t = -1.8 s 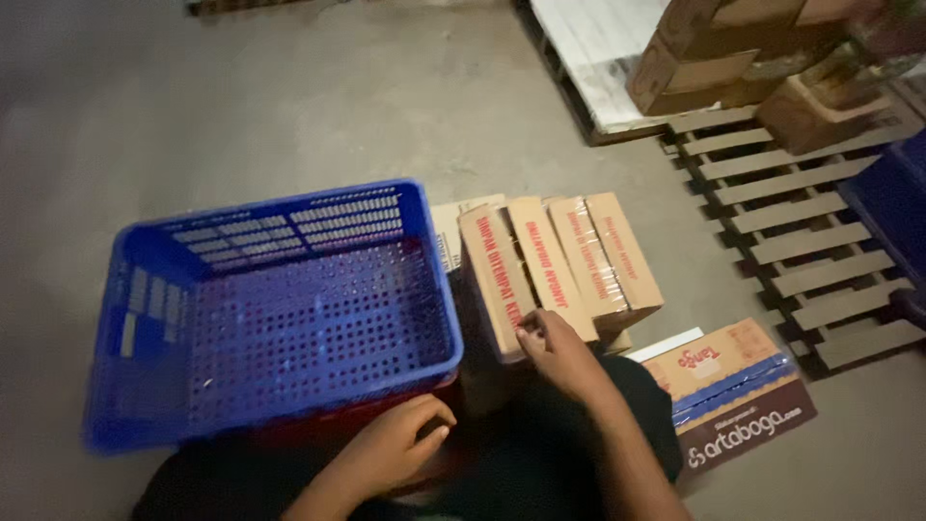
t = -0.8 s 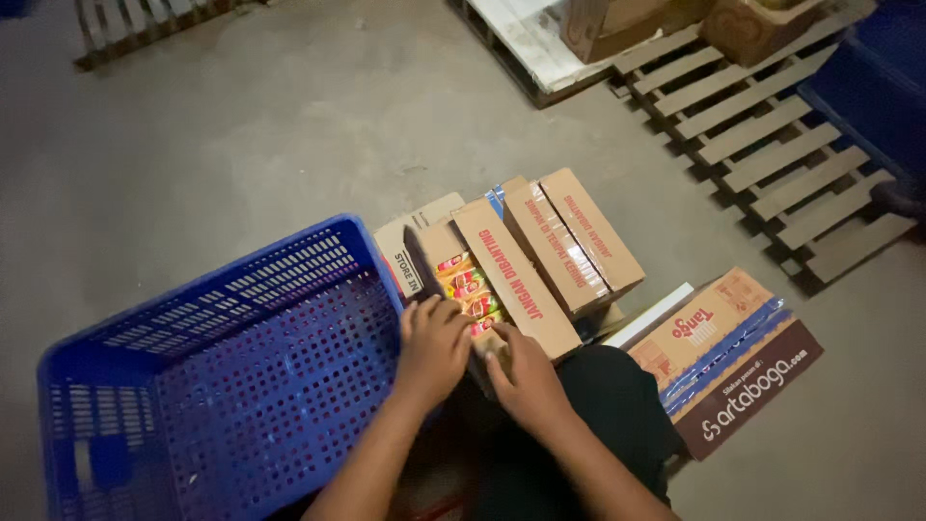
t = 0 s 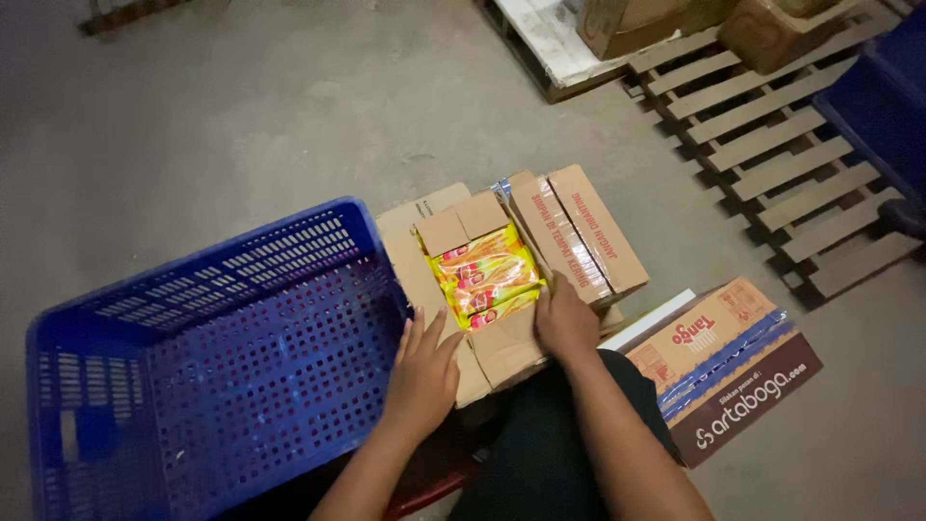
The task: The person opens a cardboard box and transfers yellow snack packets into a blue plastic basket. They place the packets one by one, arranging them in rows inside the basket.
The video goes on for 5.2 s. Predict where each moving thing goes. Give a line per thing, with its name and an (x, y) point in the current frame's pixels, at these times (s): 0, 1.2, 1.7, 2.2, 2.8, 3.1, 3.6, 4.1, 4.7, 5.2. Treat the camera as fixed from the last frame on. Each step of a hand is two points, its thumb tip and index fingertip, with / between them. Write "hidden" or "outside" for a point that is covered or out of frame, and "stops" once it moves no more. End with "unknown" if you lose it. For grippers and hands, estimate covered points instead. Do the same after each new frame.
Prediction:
left hand: (453, 357)/(464, 332) (500, 374)/(480, 341) (499, 402)/(492, 371) (500, 407)/(486, 383) (492, 392)/(485, 376) (492, 404)/(490, 386) (462, 371)/(461, 359) (461, 361)/(457, 352) stops
right hand: (542, 288)/(552, 273) (548, 307)/(539, 300) (558, 392)/(541, 361) (548, 387)/(532, 354) (547, 361)/(535, 351) (546, 383)/(539, 371) (551, 331)/(537, 324) (466, 269)/(460, 240) (448, 220)/(439, 197) (446, 226)/(452, 223)

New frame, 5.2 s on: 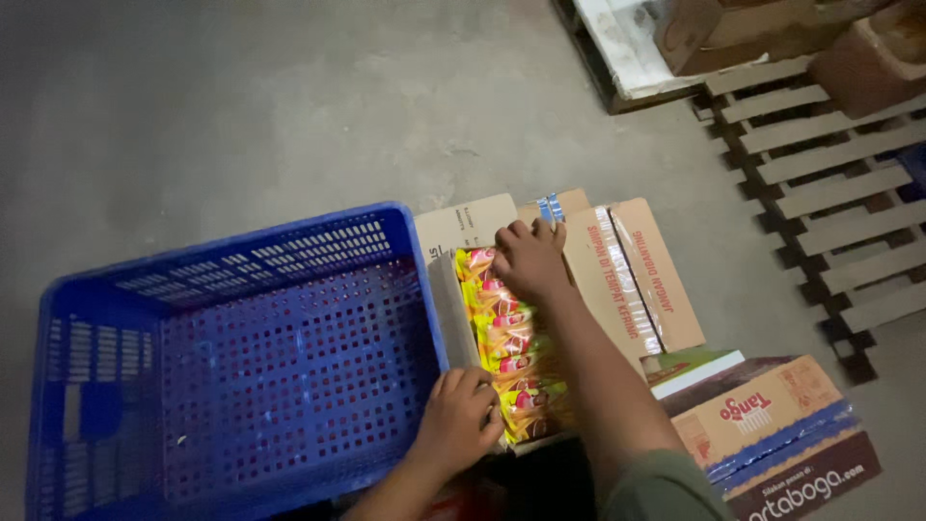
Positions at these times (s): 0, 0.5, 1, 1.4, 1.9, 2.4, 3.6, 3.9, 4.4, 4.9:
yellow snack packet: (524, 365) (524, 365) (524, 365) (524, 365) (524, 365) (541, 363) (541, 350) (532, 341) (521, 360) (404, 460)
left hand: (493, 413)/(490, 406) (491, 413)/(492, 405) (497, 414)/(493, 402) (492, 414)/(489, 410) (502, 440)/(498, 412) (435, 447)/(430, 450) (447, 426)/(447, 413) (434, 430)/(431, 431) (429, 428)/(431, 430) (393, 495)/(390, 439)
right hand: (496, 254)/(501, 250) (501, 261)/(503, 258) (541, 282)/(536, 247) (614, 408)/(614, 394) (583, 424)/(587, 424) (561, 362)/(544, 363) (558, 349)/(577, 354) (554, 372)/(560, 310) (556, 374)/(533, 341) (449, 467)/(407, 428)

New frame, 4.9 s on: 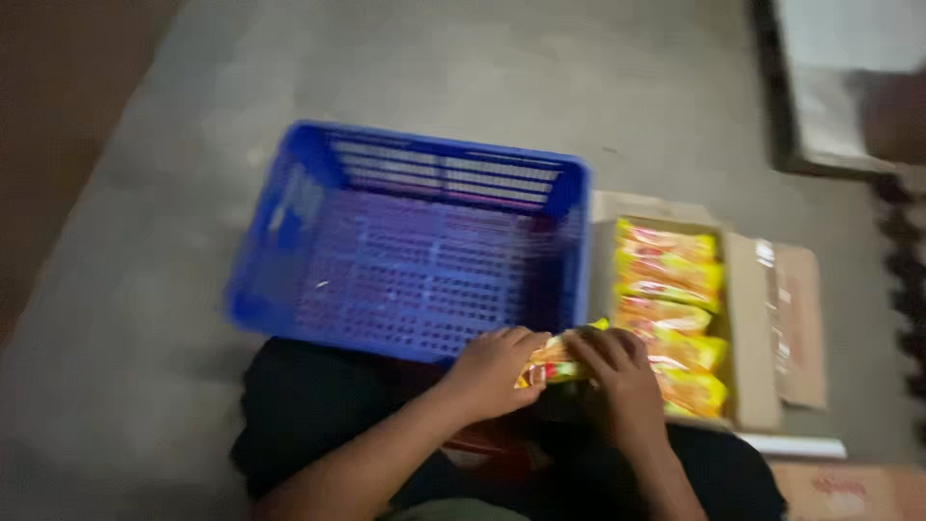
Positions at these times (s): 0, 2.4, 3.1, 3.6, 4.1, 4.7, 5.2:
yellow snack packet: (560, 357) (334, 215) (345, 222) stops
left hand: (538, 381)/(547, 339) (345, 211)/(343, 198) (366, 227)/(346, 203) (370, 207)/(370, 209) (473, 331)/(478, 329) stops

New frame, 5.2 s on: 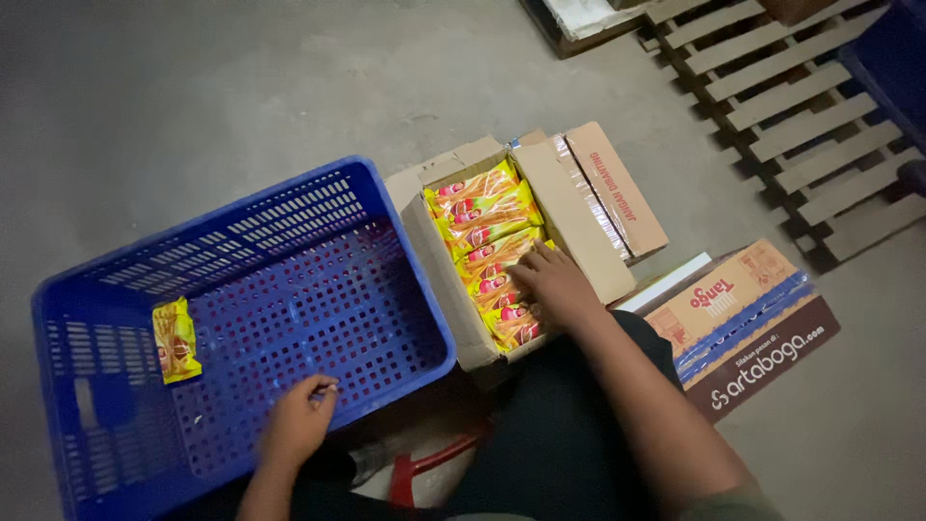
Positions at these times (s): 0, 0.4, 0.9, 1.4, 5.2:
yellow snack packet: (515, 294) (514, 284) (431, 353) (367, 400) (194, 328)
left hand: (333, 390)/(338, 387) (328, 396)/(335, 396) (361, 410)/(346, 372) (353, 451)/(332, 411) (208, 328)/(178, 313)
right hand: (527, 304)/(506, 270) (536, 286)/(518, 263) (474, 355)/(443, 327) (406, 402)/(364, 373) (480, 351)/(455, 330)

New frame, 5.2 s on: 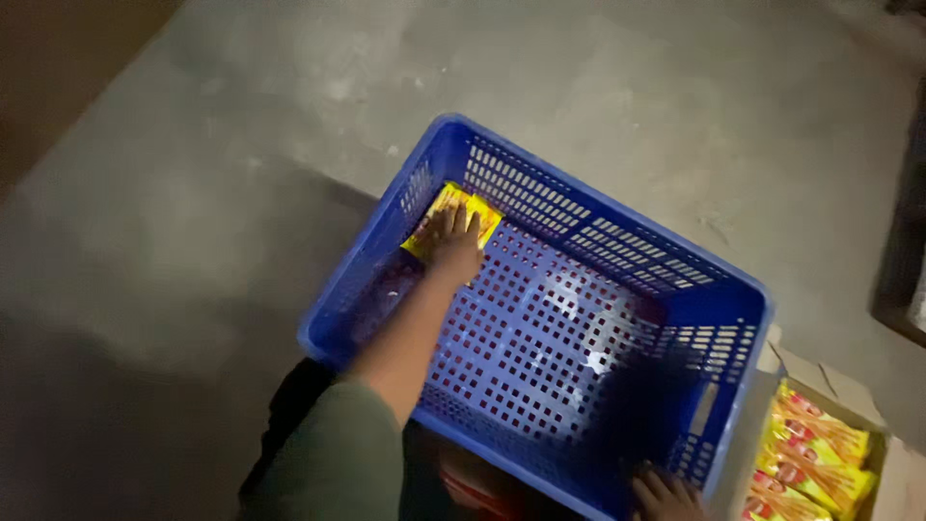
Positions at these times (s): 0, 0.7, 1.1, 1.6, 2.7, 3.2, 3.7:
yellow snack packet: (815, 472) (815, 472) (815, 472) (814, 471) outside outside (536, 375)
left hand: (483, 252)/(476, 216) (600, 502)/(592, 484) (587, 490)/(578, 466) (592, 490)/(581, 471) outside outside (515, 422)/(533, 388)
right hand: (632, 511)/(630, 469) outside outside (814, 519)/(851, 484) outside outside (637, 520)/(641, 492)

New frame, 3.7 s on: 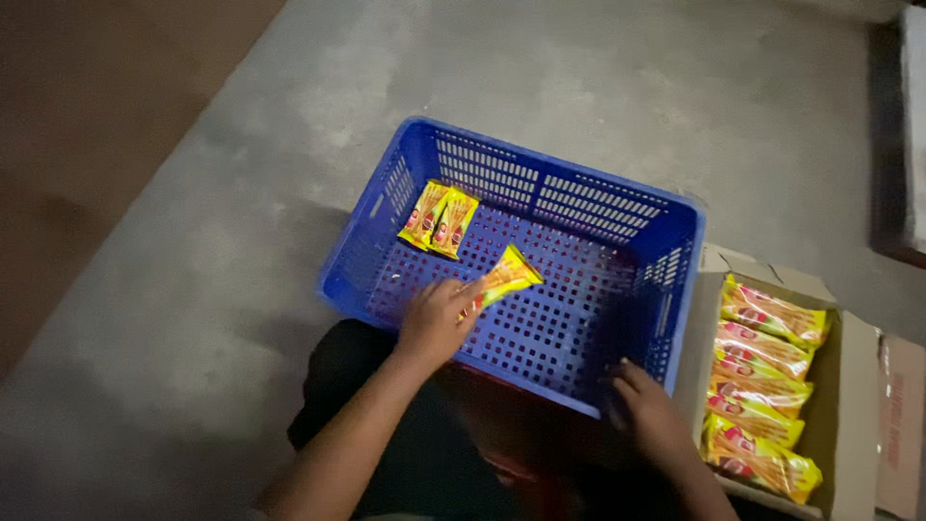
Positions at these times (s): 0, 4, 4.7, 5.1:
yellow snack packet: (493, 284) (479, 233) stops
left hand: (475, 311)/(484, 282) (466, 224)/(448, 206) (519, 321)/(512, 311) (528, 346)/(530, 337)

